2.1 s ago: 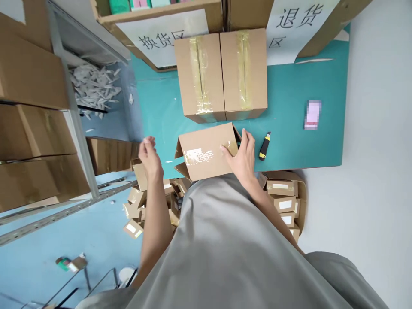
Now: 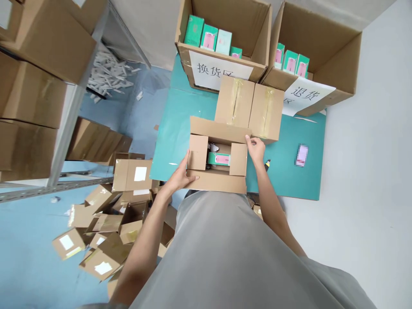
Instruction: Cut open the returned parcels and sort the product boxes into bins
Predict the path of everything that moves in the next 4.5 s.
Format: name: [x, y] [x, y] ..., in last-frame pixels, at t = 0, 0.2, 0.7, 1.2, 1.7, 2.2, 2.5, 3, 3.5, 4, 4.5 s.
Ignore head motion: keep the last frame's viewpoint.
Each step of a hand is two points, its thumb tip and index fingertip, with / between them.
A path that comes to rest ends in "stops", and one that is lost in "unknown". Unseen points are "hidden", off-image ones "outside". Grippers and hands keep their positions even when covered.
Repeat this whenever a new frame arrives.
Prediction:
green and pink product box: [220, 160] [220, 160] [220, 160] [220, 160] [232, 161] [239, 159] [228, 161] [217, 151] [214, 146] [203, 153] [190, 154]
left hand: [201, 177]/[191, 149] [200, 176]/[191, 148] [216, 174]/[219, 168] [203, 171]/[203, 158] [216, 165]/[220, 151] [211, 162]/[217, 151] [203, 162]/[211, 153] [206, 148]/[194, 135] [211, 163]/[211, 154] [208, 177]/[204, 157] [192, 171]/[192, 157]
right hand: [247, 135]/[246, 143] [245, 131]/[246, 143] [221, 160]/[221, 151] [233, 169]/[238, 154] [236, 168]/[240, 154] [239, 166]/[240, 155] [235, 171]/[237, 152] [222, 168]/[231, 152] [221, 163]/[227, 153] [207, 169]/[224, 157] [204, 170]/[216, 156]

